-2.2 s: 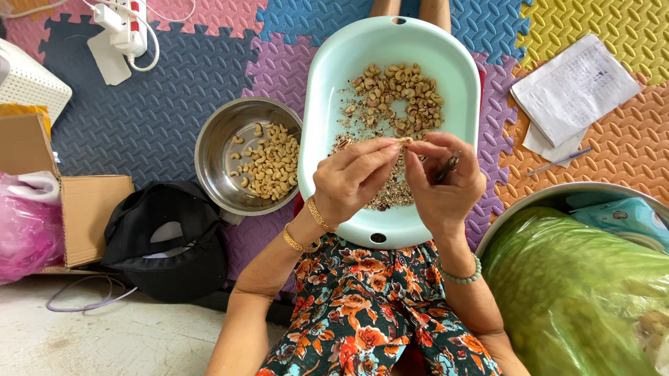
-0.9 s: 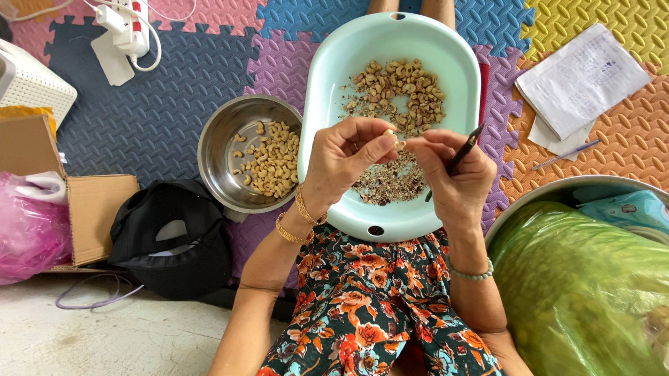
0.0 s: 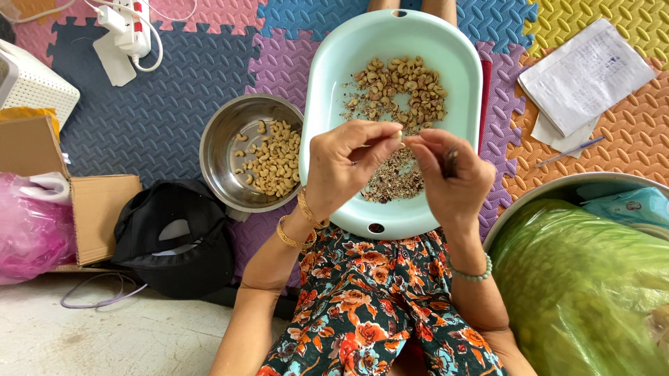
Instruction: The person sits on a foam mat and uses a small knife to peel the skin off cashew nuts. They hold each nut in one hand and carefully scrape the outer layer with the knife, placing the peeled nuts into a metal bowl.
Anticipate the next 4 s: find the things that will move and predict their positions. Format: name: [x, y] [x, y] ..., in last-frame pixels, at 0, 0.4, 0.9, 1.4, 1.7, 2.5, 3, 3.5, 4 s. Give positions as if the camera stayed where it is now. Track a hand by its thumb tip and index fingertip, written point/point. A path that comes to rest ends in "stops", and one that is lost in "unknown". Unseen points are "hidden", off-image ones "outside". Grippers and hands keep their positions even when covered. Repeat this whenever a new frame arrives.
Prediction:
small black-handled knife: [451, 161] [462, 141] [450, 134] [466, 125] [459, 132] [459, 134] [460, 135] [455, 135] [470, 138]
cashew nut: [398, 135] [386, 133] [390, 140] [309, 130] hidden hidden hidden hidden hidden
cashew nut: hidden hidden hidden hidden hidden hidden hidden [416, 116] [433, 129]
left hand: [398, 141]/[404, 130] [378, 132]/[393, 121] [380, 137]/[392, 120] [309, 132]/[307, 123] [275, 174]/[275, 171] [365, 108]/[370, 108] [407, 125]/[404, 122] [416, 112]/[419, 106] [426, 129]/[435, 118]
right hand: [417, 143]/[421, 134] [437, 142]/[432, 129] [445, 142]/[425, 132] [460, 136]/[458, 124] [453, 143]/[456, 137] [458, 144]/[462, 135] [456, 145]/[462, 136] [433, 136]/[442, 122] [440, 138]/[454, 122]

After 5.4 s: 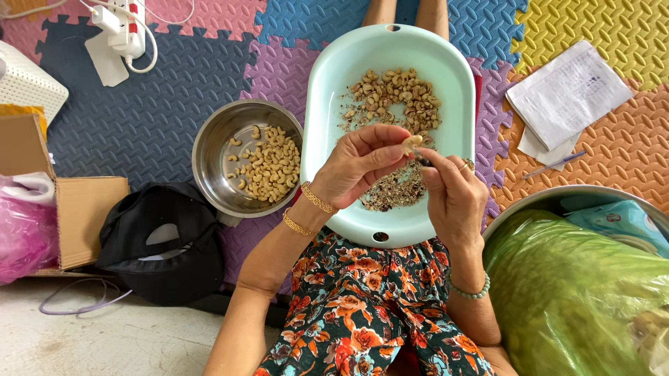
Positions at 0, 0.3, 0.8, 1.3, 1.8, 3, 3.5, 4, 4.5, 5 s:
small black-handled knife: [424, 161] [424, 160] [420, 162] [419, 164] [416, 160] [420, 158] [411, 160] [409, 160] [420, 150] [451, 143]
cashew nut: [412, 143] [409, 144] [405, 141] [403, 145] [399, 143] [391, 141] [390, 141] [391, 142] [390, 144] [381, 143]
left hand: [400, 149]/[407, 133] [397, 151]/[403, 134] [396, 148]/[401, 129] [395, 152]/[399, 135] [393, 151]/[397, 135] [395, 158]/[394, 138] [393, 154]/[389, 138] [392, 152]/[382, 141] [387, 154]/[383, 139] [384, 156]/[384, 136]
right hand: [430, 168]/[420, 150] [426, 165]/[420, 150] [428, 169]/[420, 155] [425, 169]/[417, 158] [423, 167]/[422, 151] [425, 162]/[412, 155] [418, 166]/[410, 156] [414, 166]/[409, 155] [423, 156]/[411, 150] [454, 146]/[440, 138]

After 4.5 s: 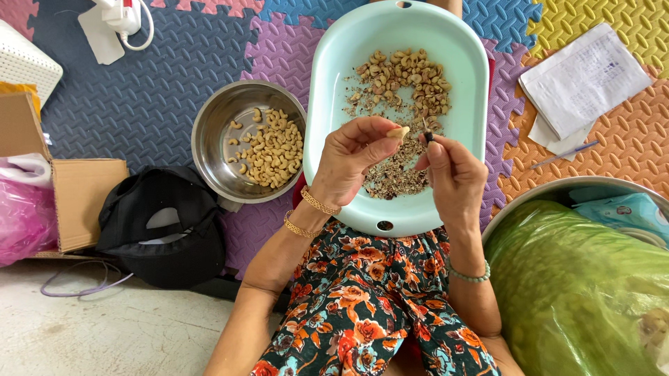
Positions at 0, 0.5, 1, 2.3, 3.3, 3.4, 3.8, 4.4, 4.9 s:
small black-handled knife: [430, 139] [462, 132] [459, 133] [452, 130] [434, 158] [432, 160] [429, 160] [429, 161] [430, 152]
cashew nut: hidden hidden hidden [417, 116] [417, 133] [419, 135] [416, 139] [414, 138] [410, 137]
left hand: [395, 142]/[391, 126] [392, 144]/[392, 123] [286, 166]/[282, 151] [419, 128]/[422, 112] [418, 150]/[426, 120] [419, 151]/[428, 121] [416, 156]/[426, 125] [416, 155]/[423, 126] [416, 156]/[417, 128]
right hand: [432, 146]/[420, 138] [465, 135]/[451, 126] [460, 136]/[455, 125] [449, 134]/[443, 124] [440, 164]/[433, 155] [437, 165]/[429, 158] [435, 165]/[429, 156] [436, 166]/[429, 157] [440, 158]/[434, 142]

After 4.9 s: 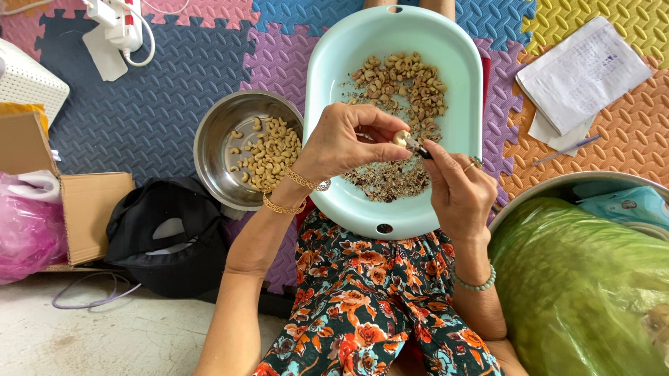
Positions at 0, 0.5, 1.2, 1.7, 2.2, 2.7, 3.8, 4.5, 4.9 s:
small black-handled knife: [423, 153] [421, 158] [446, 140] [435, 144] [425, 148] [427, 153] [431, 174] [438, 164] [440, 145]
cashew nut: [401, 138] [400, 138] [394, 127] [399, 121] [405, 131] [399, 133] hidden hidden hidden
left hand: [408, 157]/[408, 129] [406, 154]/[408, 125] [389, 130]/[395, 123] [387, 121]/[406, 119] [392, 132]/[408, 123] [399, 142]/[402, 124] [290, 168]/[290, 166] [380, 98]/[384, 99] [399, 109]/[400, 99]
right hand: [433, 158]/[427, 143] [427, 162]/[420, 154] [450, 148]/[443, 131] [442, 152]/[430, 139] [432, 157]/[425, 143] [435, 158]/[427, 145] [433, 180]/[435, 183] [440, 173]/[438, 167] [443, 155]/[439, 143]

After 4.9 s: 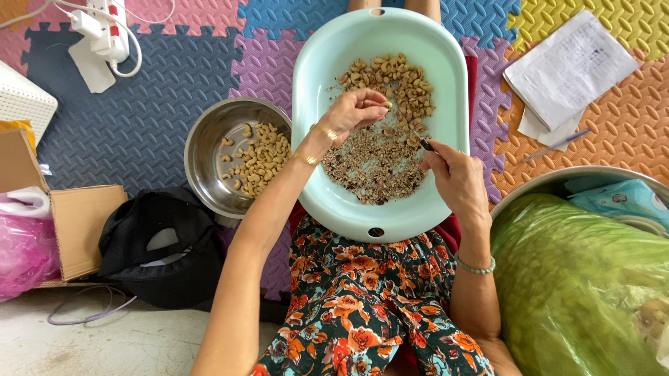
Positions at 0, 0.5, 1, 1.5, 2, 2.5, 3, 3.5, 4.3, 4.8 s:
small black-handled knife: [426, 146] [416, 152] [414, 160] [410, 162] [408, 158] [410, 156] [411, 162] [408, 159] [408, 157] [408, 163]
cashew nut: [388, 106] [393, 129] [395, 135] [392, 140] [389, 141] [390, 140] [391, 140] [388, 144] [385, 146] [384, 140]
left hand: [385, 111]/[386, 101] [378, 134]/[388, 117] [380, 138]/[394, 122] [377, 147]/[388, 133] [373, 150]/[384, 135] [374, 149]/[385, 133] [375, 147]/[385, 130] [374, 153]/[386, 132] [370, 154]/[382, 134] [371, 148]/[379, 128]
right hand: [429, 156]/[426, 144] [421, 164]/[412, 145] [418, 170]/[409, 152] [417, 169]/[409, 151] [420, 166]/[411, 147] [421, 162]/[413, 144] [416, 169]/[409, 153] [416, 165]/[410, 148] [415, 160]/[409, 144] [414, 170]/[407, 156]

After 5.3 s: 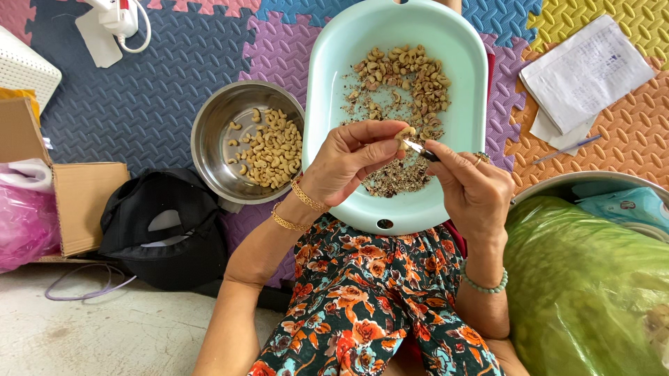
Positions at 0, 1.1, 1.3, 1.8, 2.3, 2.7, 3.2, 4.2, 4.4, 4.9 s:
small black-handled knife: [428, 155] [429, 143] [439, 141] [429, 148] [423, 149] [419, 146] [419, 145] [421, 142] stops
cashew nut: [406, 136] [407, 127] [404, 127] [403, 122] [404, 124] [401, 122] [400, 121] [402, 119] [401, 119] [397, 117]
left hand: [393, 145]/[400, 125] [397, 135]/[403, 117] [397, 135]/[402, 118] [400, 138]/[402, 115] [403, 140]/[401, 118] [399, 138]/[397, 117] [400, 137]/[396, 117] [400, 131]/[400, 110] [397, 130]/[399, 113] [395, 129]/[393, 111]
right hand: [436, 160]/[432, 145] [437, 148]/[437, 131] [439, 147]/[440, 128] [436, 155]/[431, 136] [428, 157]/[424, 139] [426, 153]/[423, 135] [426, 153]/[423, 136] [425, 150]/[423, 135] [426, 152]/[424, 135] [427, 145]/[422, 127]

